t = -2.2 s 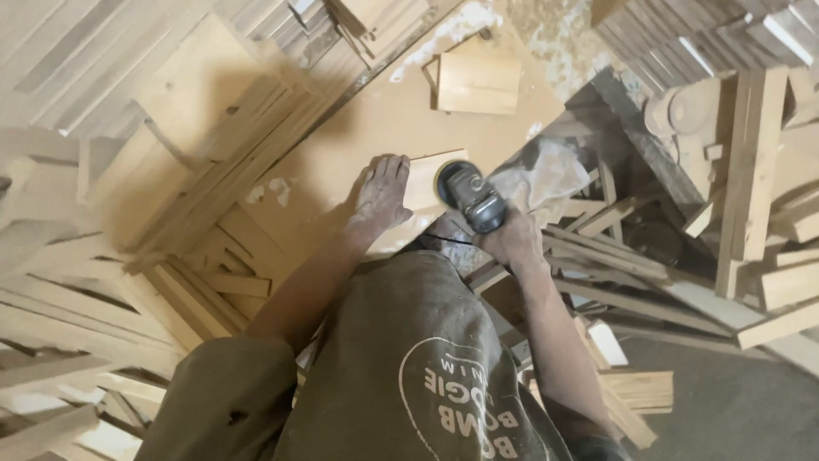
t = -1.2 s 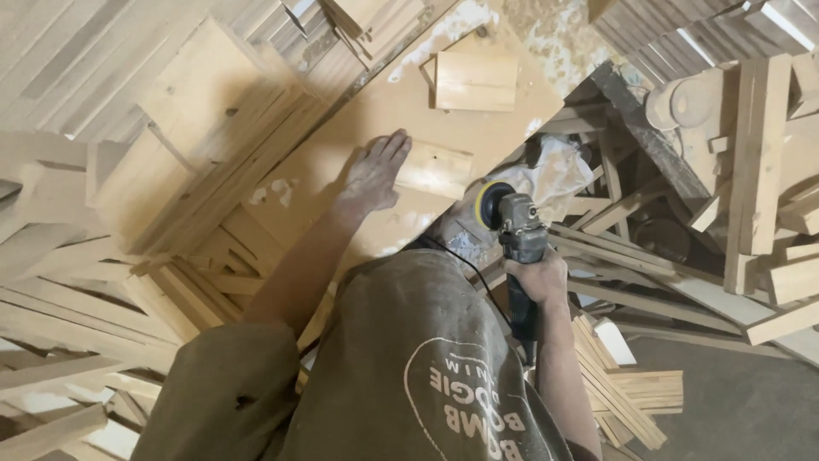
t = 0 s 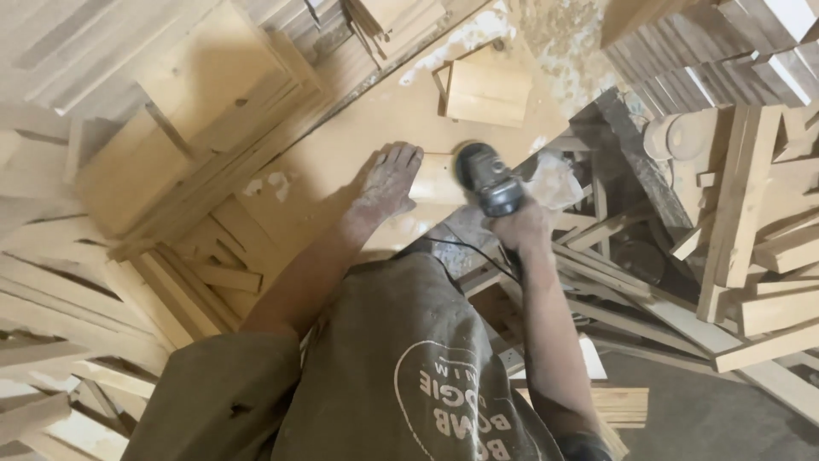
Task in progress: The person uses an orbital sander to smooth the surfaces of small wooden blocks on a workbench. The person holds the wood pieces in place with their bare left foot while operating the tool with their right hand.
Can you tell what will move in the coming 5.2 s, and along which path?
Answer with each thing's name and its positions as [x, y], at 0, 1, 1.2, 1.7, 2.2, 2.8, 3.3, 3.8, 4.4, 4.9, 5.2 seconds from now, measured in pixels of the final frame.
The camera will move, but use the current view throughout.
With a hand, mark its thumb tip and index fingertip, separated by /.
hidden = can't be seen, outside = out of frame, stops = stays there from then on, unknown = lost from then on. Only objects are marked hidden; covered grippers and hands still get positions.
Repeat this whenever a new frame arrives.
orbital sander with yellow pad: [493, 184] [535, 245] [531, 250] [513, 243] [482, 187] [484, 205] [473, 229] [545, 239] [558, 258] [530, 248] [502, 236]
small pale wooden block: [435, 178] [411, 157] [426, 159] [438, 177] [429, 182] [436, 179] [445, 180] [453, 157] [383, 4] stops
small pale wooden block: [488, 93] [488, 93] [488, 93] [488, 93] [488, 93] [488, 93] [488, 93] [488, 93] [491, 91] [452, 179] [452, 179]
left hand: [413, 204]/[420, 150] [405, 207]/[380, 155] [425, 221]/[417, 189] [408, 190]/[423, 143] [415, 214]/[412, 158] [415, 213]/[413, 157] [414, 214]/[412, 157] [424, 192]/[406, 130] [459, 117]/[467, 58] [425, 209]/[433, 152] [420, 204]/[427, 150]
right hand: [486, 224]/[498, 206] [513, 272]/[535, 264] [509, 276]/[529, 270] [499, 273]/[521, 262] [482, 228]/[496, 207] [490, 248]/[503, 226] [481, 267]/[494, 247] [523, 260]/[535, 251] [529, 270]/[539, 270] [511, 278]/[529, 268] [497, 272]/[516, 258]

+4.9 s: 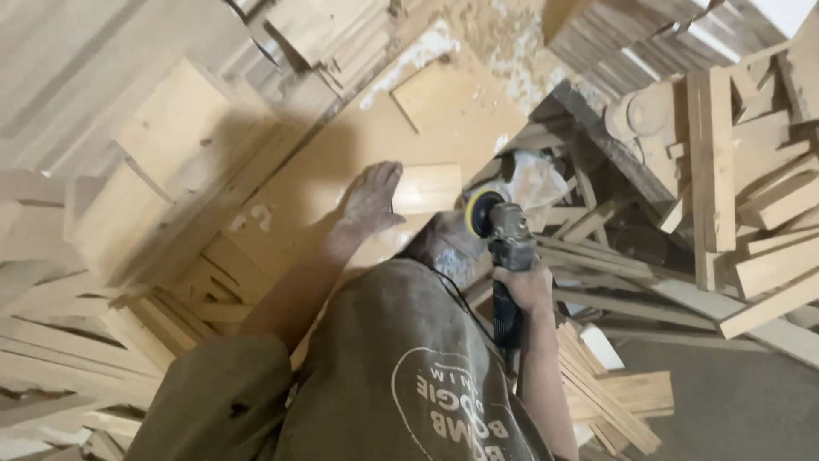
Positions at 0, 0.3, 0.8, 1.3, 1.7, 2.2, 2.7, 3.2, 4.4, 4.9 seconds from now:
orbital sander with yellow pad: [509, 243] [479, 235] [486, 190] [487, 189] [501, 228] [515, 246] [481, 235] [480, 205] [514, 261] [496, 244]
left hand: [403, 221]/[402, 166] [400, 218]/[398, 166] [393, 213]/[399, 168] [395, 214]/[398, 169] [391, 218]/[388, 170] [428, 228]/[428, 210] [401, 222]/[401, 172] [401, 222]/[399, 172] [460, 205]/[463, 149] [391, 219]/[383, 166]
right hand: [495, 274]/[513, 263] [479, 270]/[497, 254] [481, 231]/[496, 215] [482, 232]/[497, 216] [493, 264]/[515, 251] [497, 271]/[518, 264] [475, 267]/[496, 252] [476, 237]/[488, 222] [496, 279]/[511, 276] [483, 272]/[504, 263]

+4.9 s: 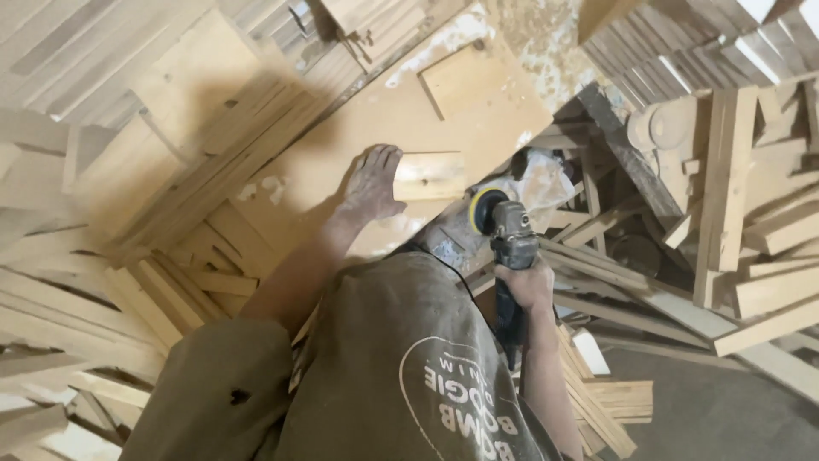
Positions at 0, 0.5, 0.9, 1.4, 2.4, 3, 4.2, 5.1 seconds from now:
orbital sander with yellow pad: [511, 238] [463, 202] [485, 204] [486, 202] [513, 241] [466, 201] [478, 224] [562, 257]
small pale wooden block: [427, 175] [427, 169] [434, 174] [432, 174] [450, 185] [424, 187] [422, 182] outside
left hand: [407, 203]/[404, 147] [406, 202]/[405, 151] [406, 202]/[405, 151] [406, 202]/[405, 151] [430, 187]/[449, 158] [400, 212]/[408, 160] [403, 215]/[407, 162] [427, 62]/[416, 18]
right hand: [496, 265]/[515, 258] [470, 241]/[485, 222] [482, 237]/[496, 218] [482, 237]/[493, 220] [496, 271]/[516, 265] [469, 239]/[486, 217] [483, 257]/[496, 247] [544, 263]/[555, 253]

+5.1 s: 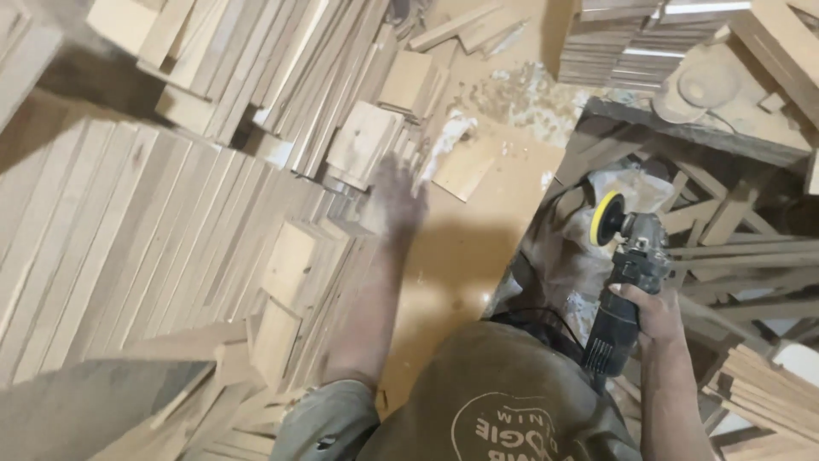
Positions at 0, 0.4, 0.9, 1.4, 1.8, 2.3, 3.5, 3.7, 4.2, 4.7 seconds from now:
orbital sander with yellow pad: [631, 269] [625, 274] [562, 270] [505, 258] [508, 262] [541, 267] [595, 282] [583, 283] [510, 256] [529, 253]
small wooden block with corner knot: [466, 163] [469, 166] [482, 254] [474, 255] [477, 253] [487, 251] [498, 253] [485, 252] [475, 262] [479, 255]
left hand: [419, 176]/[396, 157] [474, 208]/[445, 170] [474, 291]/[453, 245] [475, 287]/[455, 243] [475, 286]/[456, 243] [474, 287]/[455, 243] [481, 261]/[489, 227] [463, 265]/[468, 228] [470, 292]/[453, 250] [469, 292]/[452, 249]
right hand: [613, 283]/[622, 268] [599, 293]/[616, 283] [562, 305]/[581, 281] [518, 289]/[534, 268] [521, 286]/[533, 266] [551, 295]/[566, 274] [589, 313]/[610, 302] [580, 318]/[601, 303] [525, 287]/[536, 264] [540, 292]/[553, 268]

